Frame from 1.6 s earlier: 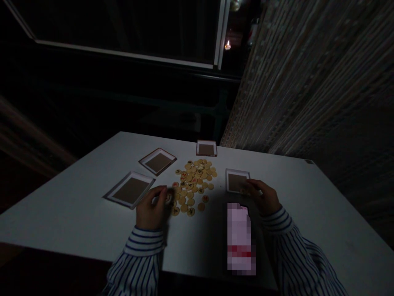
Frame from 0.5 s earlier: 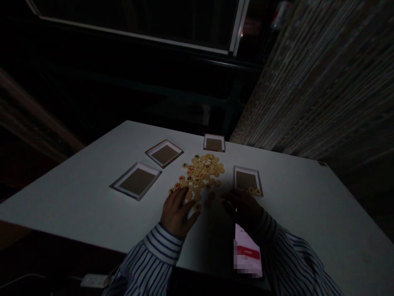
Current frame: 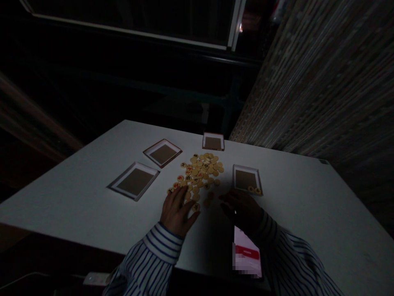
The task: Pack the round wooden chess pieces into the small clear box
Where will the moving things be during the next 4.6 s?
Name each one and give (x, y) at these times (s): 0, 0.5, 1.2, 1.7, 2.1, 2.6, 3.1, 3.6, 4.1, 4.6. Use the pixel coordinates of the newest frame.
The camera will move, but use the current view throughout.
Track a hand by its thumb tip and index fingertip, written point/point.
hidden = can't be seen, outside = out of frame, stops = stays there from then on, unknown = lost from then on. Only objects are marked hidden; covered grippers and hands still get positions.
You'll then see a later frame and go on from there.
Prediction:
round wooden chess piece: (196, 207) (196, 207) (196, 207) (196, 207) (196, 207) (197, 208) (198, 205) (203, 200) (214, 193) (227, 183)
left hand: (196, 212)/(195, 202) (196, 212)/(195, 202) (197, 212)/(196, 203) (196, 212)/(196, 203) (196, 211)/(196, 203) (196, 212)/(196, 202) (198, 210)/(198, 200) (203, 205)/(204, 195) (214, 197)/(215, 187) (228, 186)/(229, 180)
right hand: (224, 206)/(218, 200) (223, 206)/(218, 199) (224, 206)/(219, 198) (225, 207)/(219, 198) (225, 206)/(219, 198) (225, 206)/(219, 197) (227, 203)/(222, 197) (233, 199)/(227, 195) (239, 195)/(234, 191) (244, 189)/(239, 186)

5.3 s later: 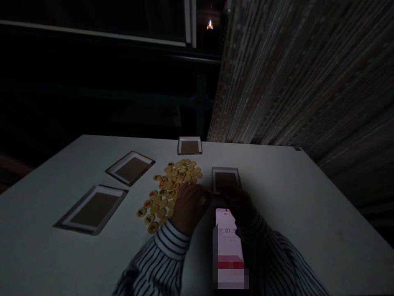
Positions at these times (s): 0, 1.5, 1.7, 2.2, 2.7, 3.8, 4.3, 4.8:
right hand: (222, 193)/(218, 190) (216, 199)/(212, 197) (216, 199)/(212, 197) (215, 200)/(213, 195) stops

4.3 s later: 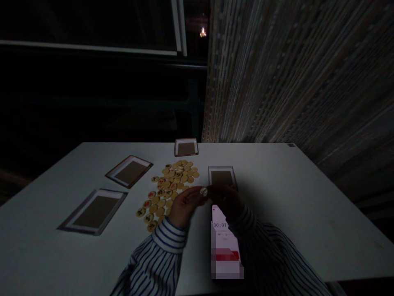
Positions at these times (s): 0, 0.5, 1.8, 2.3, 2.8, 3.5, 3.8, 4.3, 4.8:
round wooden chess piece: (204, 192) (205, 191) (205, 193) (209, 190) (216, 184) (217, 179) (213, 177) (216, 176) (221, 175)
left hand: (203, 195)/(203, 189) (203, 195)/(202, 190) (202, 193)/(202, 191) (207, 189)/(206, 186) (214, 183)/(215, 180) (216, 180)/(218, 178) (213, 179)/(215, 177) (208, 179)/(210, 177) (206, 184)/(209, 180)
right hand: (209, 194)/(204, 190) (209, 193)/(206, 191) (210, 193)/(206, 193) (214, 191)/(209, 188) (219, 189)/(215, 182) (218, 185)/(216, 183) (216, 183)/(215, 180) (216, 178)/(215, 176) (223, 180)/(220, 178)

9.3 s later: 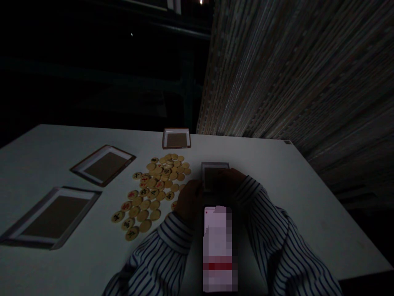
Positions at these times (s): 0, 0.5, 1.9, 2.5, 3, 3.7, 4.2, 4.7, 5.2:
left hand: (202, 187)/(204, 182) (202, 187)/(204, 182) (202, 187)/(205, 182) (202, 187)/(205, 182) (202, 187)/(204, 182) (203, 191)/(204, 184) (203, 192)/(205, 185) (202, 192)/(205, 185) (199, 196)/(202, 190)
right hand: (216, 187)/(214, 187) (220, 185)/(220, 185) (230, 182)/(227, 181) (230, 184)/(228, 183) (231, 178)/(227, 176) (232, 192)/(229, 180) (232, 191)/(229, 180) (234, 192)/(230, 180) (236, 191)/(233, 181)

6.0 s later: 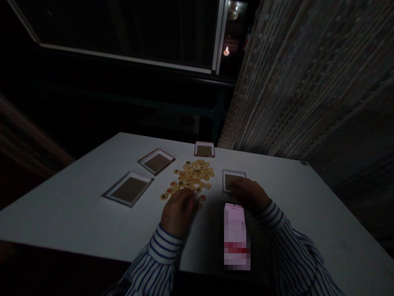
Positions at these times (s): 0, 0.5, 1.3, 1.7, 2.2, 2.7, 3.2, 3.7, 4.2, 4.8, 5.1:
round wooden chess piece: (173, 208) (173, 208) (172, 210) (173, 210) (173, 210) (172, 210) (177, 207) (187, 203) (195, 204) (203, 199) (208, 198)
left hand: (194, 198)/(194, 194) (174, 210)/(171, 204) (174, 215)/(168, 210) (174, 214)/(169, 209) (174, 214)/(169, 209) (173, 213)/(168, 209) (178, 211)/(174, 204) (188, 208)/(185, 200) (197, 207)/(193, 200) (205, 203)/(202, 197) (209, 201)/(206, 194)
right hand: (233, 191)/(229, 185) (214, 197)/(211, 190) (197, 206)/(194, 200) (195, 211)/(191, 205) (196, 212)/(193, 208) (198, 209)/(195, 206) (204, 208)/(200, 201) (210, 208)/(206, 201) (217, 205)/(214, 199) (226, 201)/(222, 195) (230, 196)/(225, 193)

